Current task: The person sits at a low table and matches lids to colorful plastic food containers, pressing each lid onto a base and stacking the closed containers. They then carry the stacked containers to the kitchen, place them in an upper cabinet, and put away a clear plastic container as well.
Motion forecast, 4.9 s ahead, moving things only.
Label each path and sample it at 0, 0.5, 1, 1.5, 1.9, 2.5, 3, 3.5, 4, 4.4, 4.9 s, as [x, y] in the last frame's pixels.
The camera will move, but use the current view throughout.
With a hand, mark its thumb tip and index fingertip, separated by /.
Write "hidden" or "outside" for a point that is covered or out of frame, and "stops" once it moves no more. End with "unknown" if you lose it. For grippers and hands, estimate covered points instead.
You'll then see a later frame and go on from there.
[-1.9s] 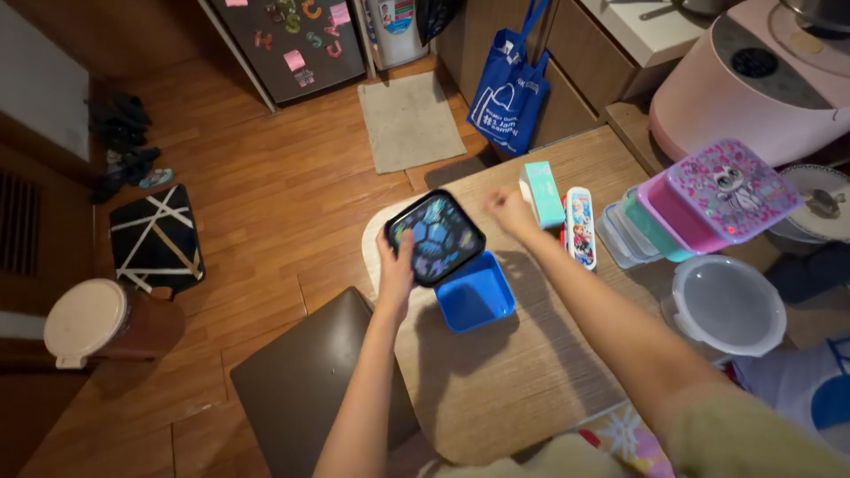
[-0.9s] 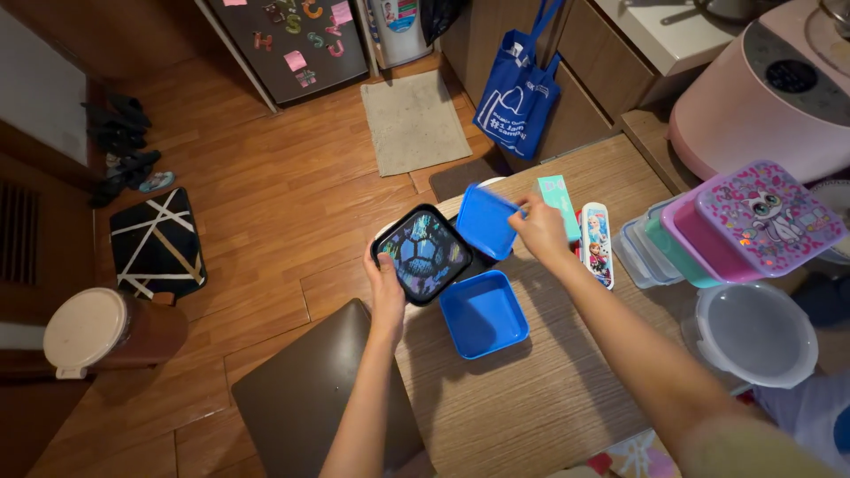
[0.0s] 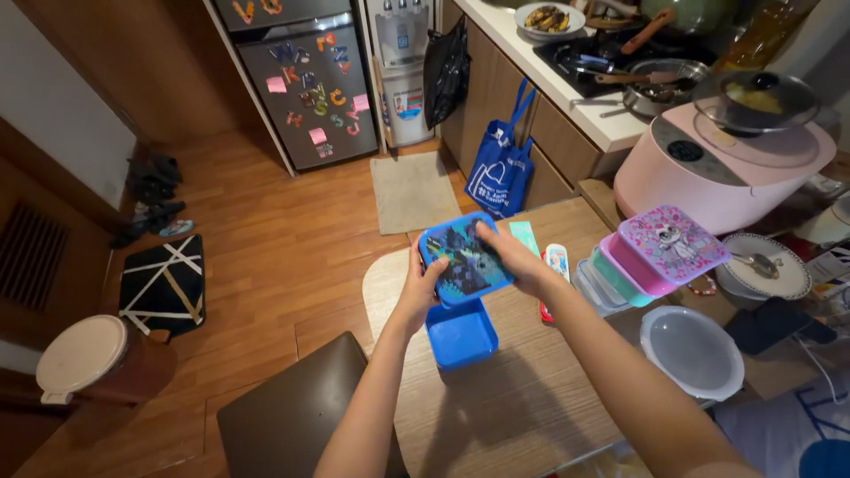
blue lid with cartoon print: [466, 259] [463, 277] [457, 283] [461, 333] [457, 332] [424, 298] hidden hidden hidden hidden hidden
large black soccer-print lid: [450, 263] [450, 263] [450, 263] [450, 263] [450, 263] [468, 248] [452, 279] [481, 304] [479, 314] [479, 316] [490, 305]
blue plastic container: [462, 333] [462, 333] [462, 333] [462, 333] [459, 359] [427, 323] [404, 284] hidden hidden hidden hidden
left hand: [444, 261]/[428, 235] [441, 259]/[429, 249] [434, 255]/[421, 254] [425, 321]/[418, 332] [437, 327]/[412, 326] [398, 297]/[379, 294] [399, 292]/[394, 282] [451, 287]/[428, 268] [450, 283]/[435, 270] [453, 283]/[440, 269] [465, 296]/[443, 286]
right hand: [480, 229]/[474, 230] [475, 251]/[468, 259] [479, 251]/[465, 259] [479, 313]/[490, 302] [489, 294]/[490, 291] [483, 268]/[491, 269] [461, 308]/[469, 283] [500, 253]/[484, 260] [491, 260]/[491, 258] [487, 269]/[483, 271] [500, 278]/[495, 268]

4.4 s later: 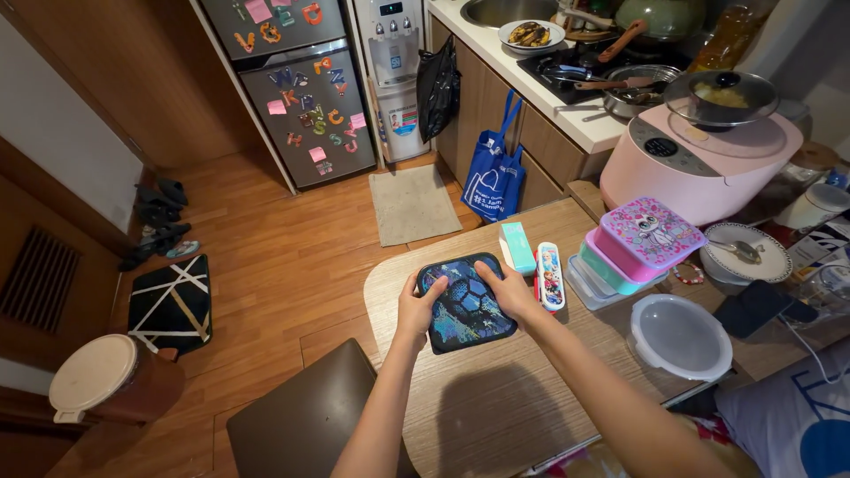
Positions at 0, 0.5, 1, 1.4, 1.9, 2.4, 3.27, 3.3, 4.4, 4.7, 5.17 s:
large black soccer-print lid: [466, 303] [470, 294] [586, 250] [679, 216] [691, 219] [574, 261] [481, 303] [482, 304] [355, 286] [243, 299] [100, 345]
blue plastic container: hidden hidden [608, 276] [674, 239] [699, 236] [622, 266] [485, 317] [486, 316] [269, 378] outside outside
pink container with cat-print lid: [644, 240] [644, 240] [644, 240] [644, 240] [655, 266] [565, 312] [482, 351] [482, 352] [370, 356] [252, 372] [91, 424]
teal plastic container: [608, 270] [608, 270] [608, 270] [608, 270] [622, 288] [543, 327] hidden hidden [385, 366] [289, 375] [158, 418]
left hand: [446, 280]/[434, 268] [458, 292]/[438, 286] [555, 236]/[539, 225] [649, 195]/[636, 190] [642, 190]/[643, 224] [517, 255]/[524, 263] [447, 306]/[439, 295] [446, 305]/[437, 297] [298, 332]/[329, 313] [179, 350]/[235, 325] [3, 402]/[80, 369]
right hand: [478, 264]/[475, 268] [491, 272]/[488, 265] [621, 247]/[630, 247] [723, 222]/[718, 242] [758, 234]/[695, 238] [639, 252]/[589, 255] [522, 298]/[504, 299] [525, 298]/[505, 299] [401, 287]/[377, 294] [279, 287]/[262, 295] [136, 341]/[131, 350]

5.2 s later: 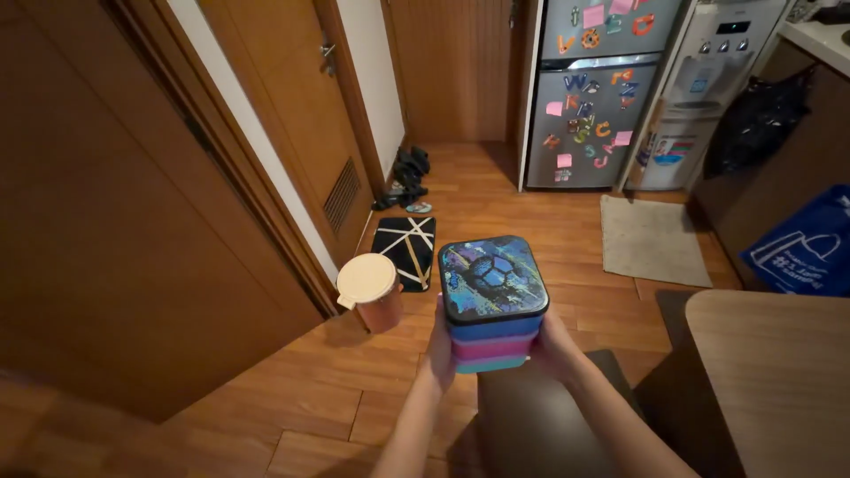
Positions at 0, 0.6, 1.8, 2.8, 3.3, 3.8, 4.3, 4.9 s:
large black soccer-print lid: [491, 279] [500, 187] outside outside outside hidden hidden hidden
blue plastic container: [494, 329] [496, 224] [736, 14] outside outside outside outside outside
pink container with cat-print lid: [493, 349] [494, 251] [716, 43] outside outside outside outside outside
teal plastic container: [491, 364] [490, 259] [701, 47] outside outside outside outside outside
left hand: [438, 297]/[472, 293] [452, 204]/[484, 213] outside/[731, 12] outside outside outside outside outside
right hand: [535, 291]/[507, 294] [535, 196]/[510, 201] outside/[757, 3] outside outside outside outside outside

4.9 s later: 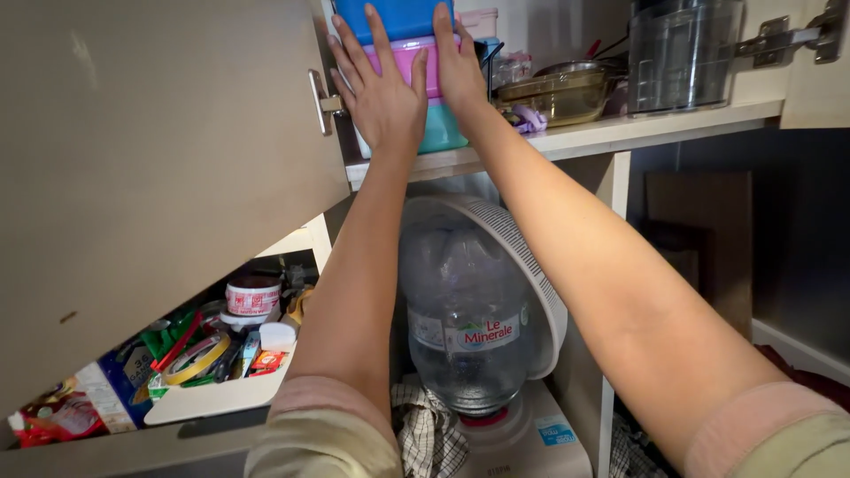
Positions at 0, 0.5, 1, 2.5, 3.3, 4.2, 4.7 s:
blue plastic container: [394, 17] [391, 38] hidden hidden hidden hidden hidden
teal plastic container: [432, 127] [427, 122] [384, 132] hidden hidden hidden hidden
left hand: [423, 51]/[369, 11] [421, 67]/[371, 28] [424, 193]/[363, 145] unknown
right hand: [444, 15]/[461, 24] [436, 32]/[461, 25] [427, 189]/[485, 122] unknown

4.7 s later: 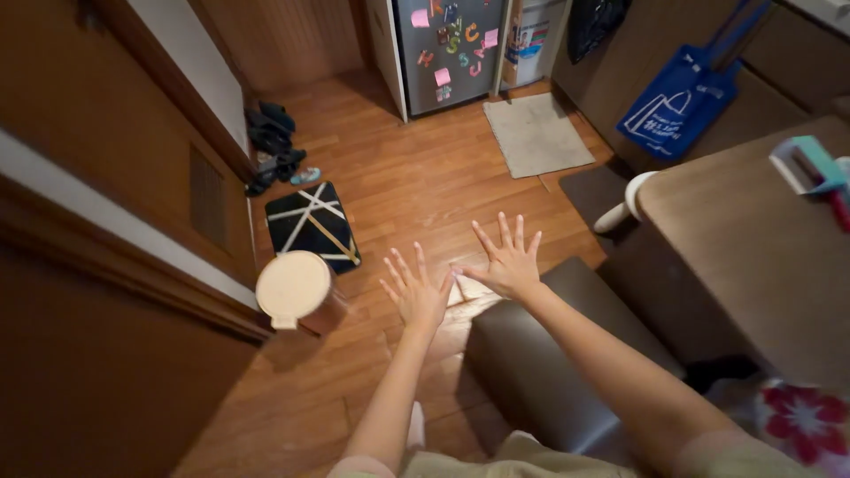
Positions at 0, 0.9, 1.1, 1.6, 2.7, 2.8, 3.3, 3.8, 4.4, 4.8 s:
stack of clear containers with blue-trimmed lids: hidden outside outside outside outside outside [584, 243] [462, 235] [488, 28] outside
left hand: [457, 277]/[416, 247] [839, 386]/[794, 326] outside outside outside outside/[818, 206] [531, 258]/[512, 246] [416, 253]/[397, 235] [445, 24]/[451, 15] outside
right hand: [460, 277]/[477, 225] outside outside outside outside outside [630, 222]/[596, 226] [509, 191]/[470, 202] [542, 16]/[511, 21] outside

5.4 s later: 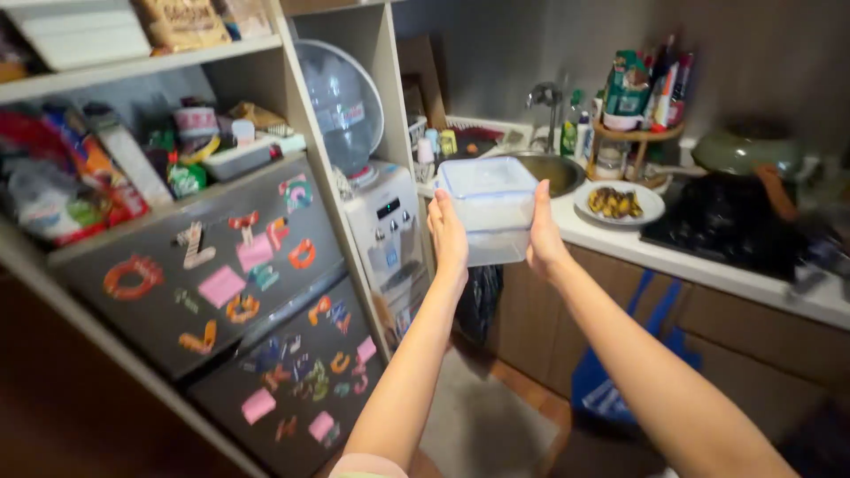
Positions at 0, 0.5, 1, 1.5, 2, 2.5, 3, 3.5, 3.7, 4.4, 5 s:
stack of clear containers with blue-trimmed lids: [489, 208] [461, 41] outside outside outside outside outside outside stops
left hand: [438, 199]/[442, 197] [434, 29]/[417, 42] outside outside outside outside [344, 7]/outside [371, 21]/outside [334, 59]/[315, 56] [332, 25]/[318, 20] outside
right hand: [546, 191]/[509, 187] [497, 18]/[466, 27] outside outside outside [376, 0]/outside [369, 4]/outside [394, 6]/outside [469, 10]/[487, 10] outside outside

